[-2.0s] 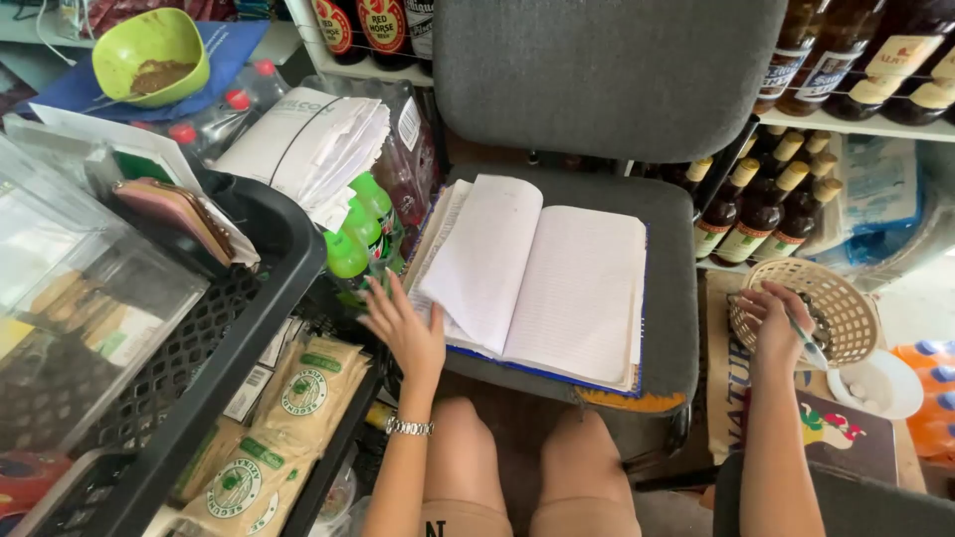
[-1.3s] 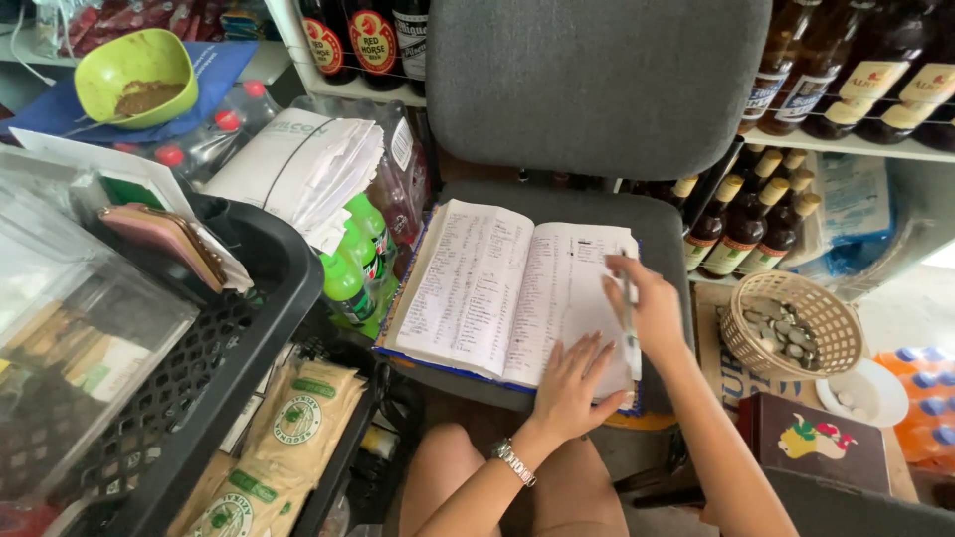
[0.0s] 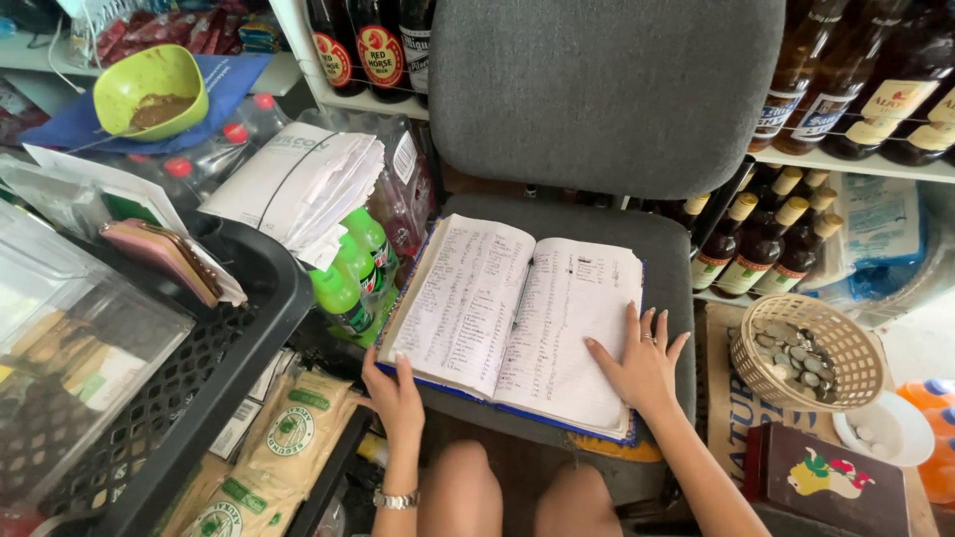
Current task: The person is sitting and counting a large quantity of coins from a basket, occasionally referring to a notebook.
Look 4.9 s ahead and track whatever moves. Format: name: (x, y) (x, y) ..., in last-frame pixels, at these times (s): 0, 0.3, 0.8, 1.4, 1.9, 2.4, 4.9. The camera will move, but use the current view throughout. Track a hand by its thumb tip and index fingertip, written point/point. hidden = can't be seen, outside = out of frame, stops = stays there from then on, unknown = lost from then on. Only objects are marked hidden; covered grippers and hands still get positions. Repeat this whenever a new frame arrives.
blue Valiant record notebook: (512, 321) (574, 332) (569, 328) (502, 287) (522, 302) stops
beige woven basket of coins: (809, 352) (809, 352) (809, 352) (809, 352) (809, 352) (809, 352) outside
left hand: (399, 357)/(373, 347) (548, 388)/(492, 352) (581, 434)/(581, 363) (526, 369)/(511, 312) (520, 376)/(503, 322) (572, 395)/(555, 367) (715, 272)/(695, 239)
right hand: (589, 340)/(632, 303) (637, 320)/(646, 294) (623, 326)/(641, 289) (553, 289)/(584, 251) (868, 515)/(861, 514) (905, 521)/(895, 533) outside

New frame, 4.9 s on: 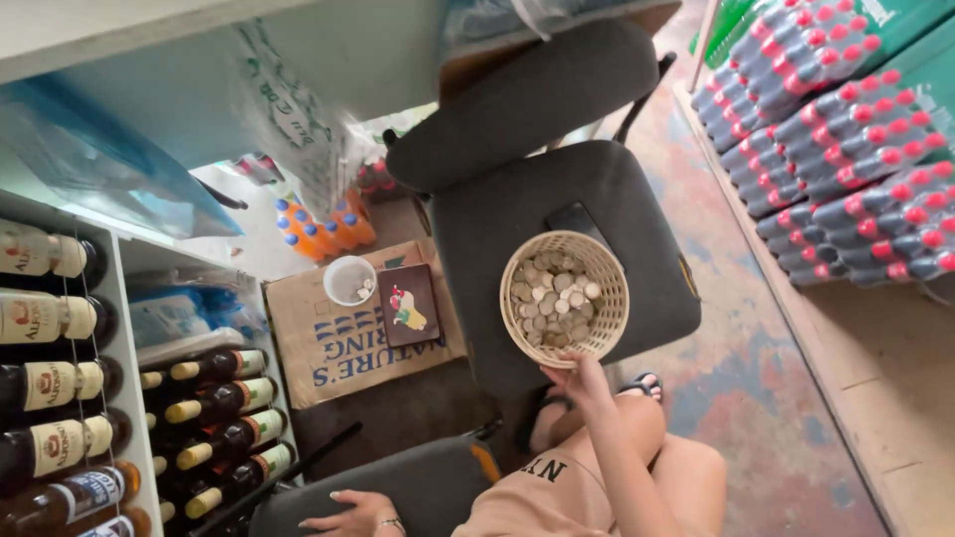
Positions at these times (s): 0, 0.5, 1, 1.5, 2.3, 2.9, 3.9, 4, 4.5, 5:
beige woven basket of coins: (564, 298) (572, 304) (578, 308) stops
left hand: (331, 494)/(301, 527) (444, 332)/(421, 320) (544, 265)/(534, 256) (544, 263)/(537, 255) (545, 269)/(536, 255) (544, 275)/(540, 256) stops
right hand: (561, 356)/(563, 342) (565, 357)/(568, 346) (583, 364)/(577, 382) (583, 302)/(576, 289) (577, 309)/(567, 303) (598, 278)/(582, 263) (537, 286)/(562, 263) (540, 283)/(562, 267) (540, 338)/(541, 317) (563, 309)/(558, 293)

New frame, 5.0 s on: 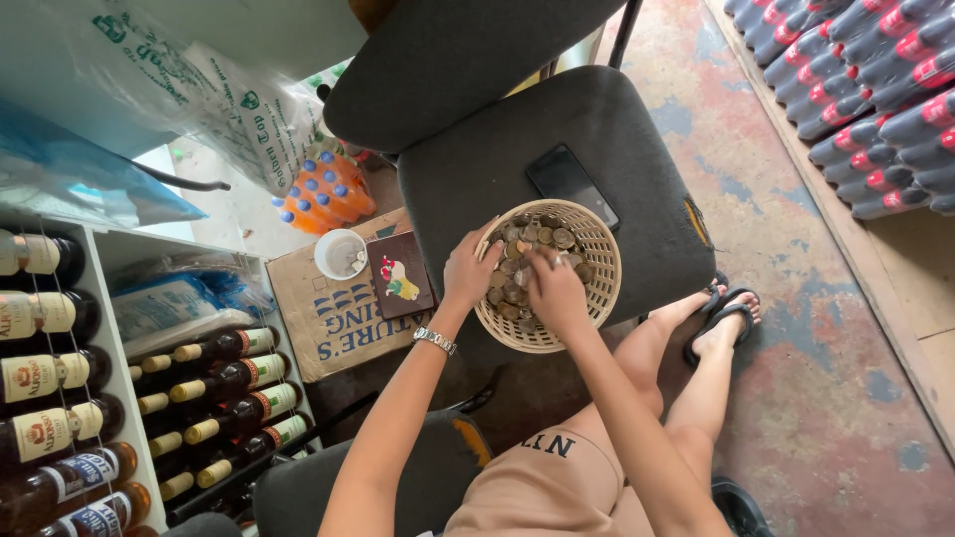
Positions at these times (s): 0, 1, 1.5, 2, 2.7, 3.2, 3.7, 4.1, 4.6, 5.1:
right hand: (532, 272)/(526, 255) (522, 271)/(526, 269) (510, 251)/(514, 227) (489, 277)/(495, 251) (521, 325)/(521, 314) (513, 282)/(533, 245) (546, 286)/(544, 260) (528, 280)/(558, 247) (479, 285)/(483, 249) (525, 292)/(558, 259)

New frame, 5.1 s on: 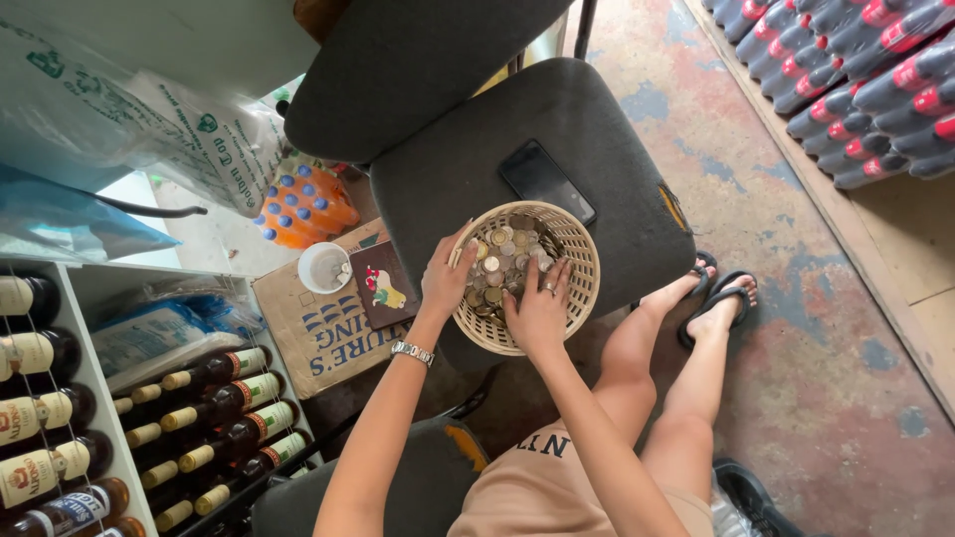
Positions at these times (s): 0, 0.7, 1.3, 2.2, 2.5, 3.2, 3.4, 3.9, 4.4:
right hand: (505, 295)/(536, 259) (541, 282)/(561, 252) (557, 257)/(565, 250) (471, 268)/(477, 230) (465, 285)/(466, 243) (459, 304)/(448, 278) (528, 279)/(509, 262) (550, 304)/(553, 289) (513, 338)/(547, 282)

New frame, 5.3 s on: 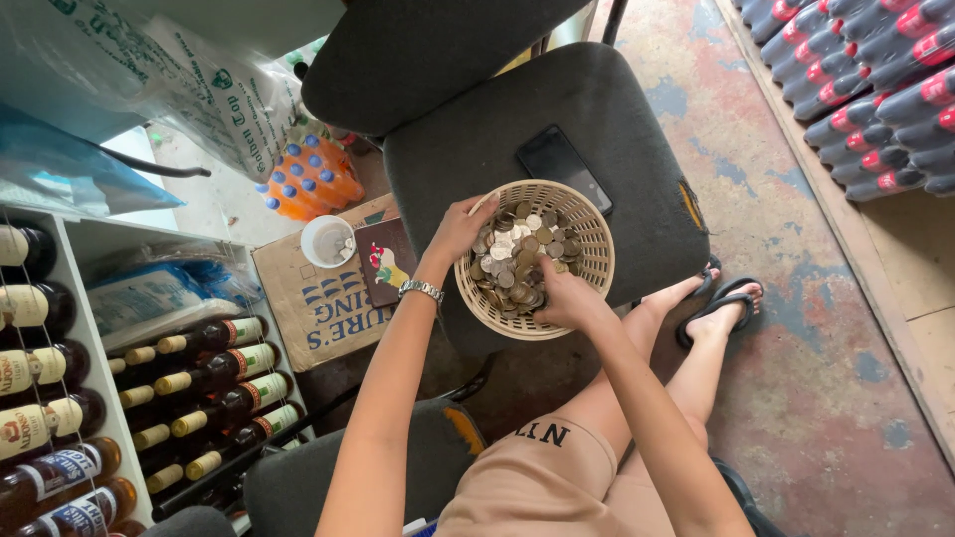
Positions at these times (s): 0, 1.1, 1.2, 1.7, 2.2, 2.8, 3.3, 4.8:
right hand: (532, 321)/(536, 266) (546, 306)/(576, 282) (529, 293)/(570, 278) (482, 269)/(528, 253) (467, 301)/(468, 278) (523, 324)/(528, 324) (497, 322)/(533, 328) (528, 268)/(517, 243)

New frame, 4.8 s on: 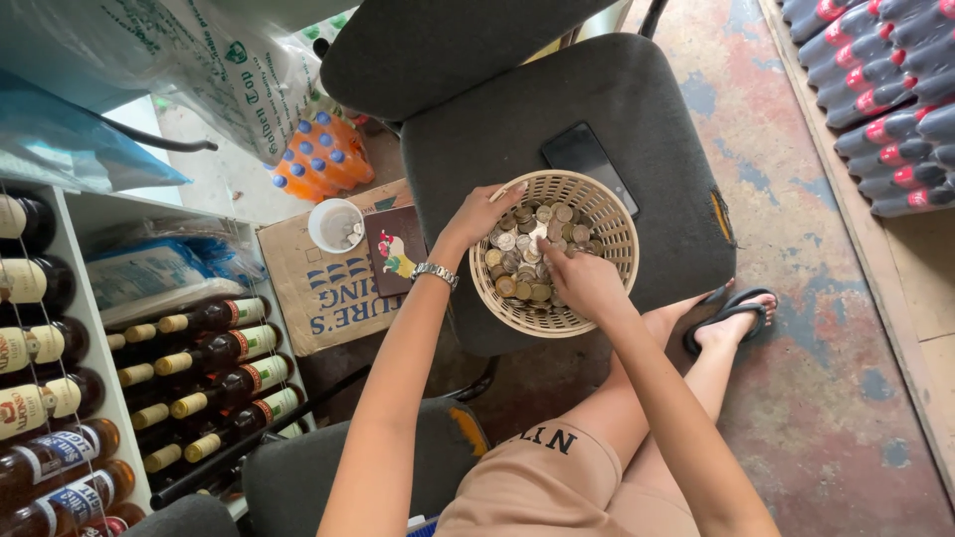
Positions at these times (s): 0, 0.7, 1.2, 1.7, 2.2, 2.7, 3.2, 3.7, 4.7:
beige woven basket of coins: (554, 254) (555, 251) (554, 252) (556, 251) (553, 250) (555, 250) (554, 255) (560, 274) (561, 270)
left hand: (532, 183)/(527, 187) (533, 183)/(527, 187) (536, 186)/(528, 188) (533, 183)/(530, 187) (530, 184)/(528, 188) (533, 185)/(529, 188) (537, 193)/(529, 192) (534, 220)/(538, 201) (533, 212)/(537, 196)
right hand: (551, 271)/(540, 244) (558, 301)/(551, 240) (541, 300)/(510, 251) (564, 241)/(568, 200) (577, 312)/(557, 223) (571, 269)/(553, 214) (600, 246)/(588, 242) (587, 332)/(582, 319) (530, 321)/(523, 299)

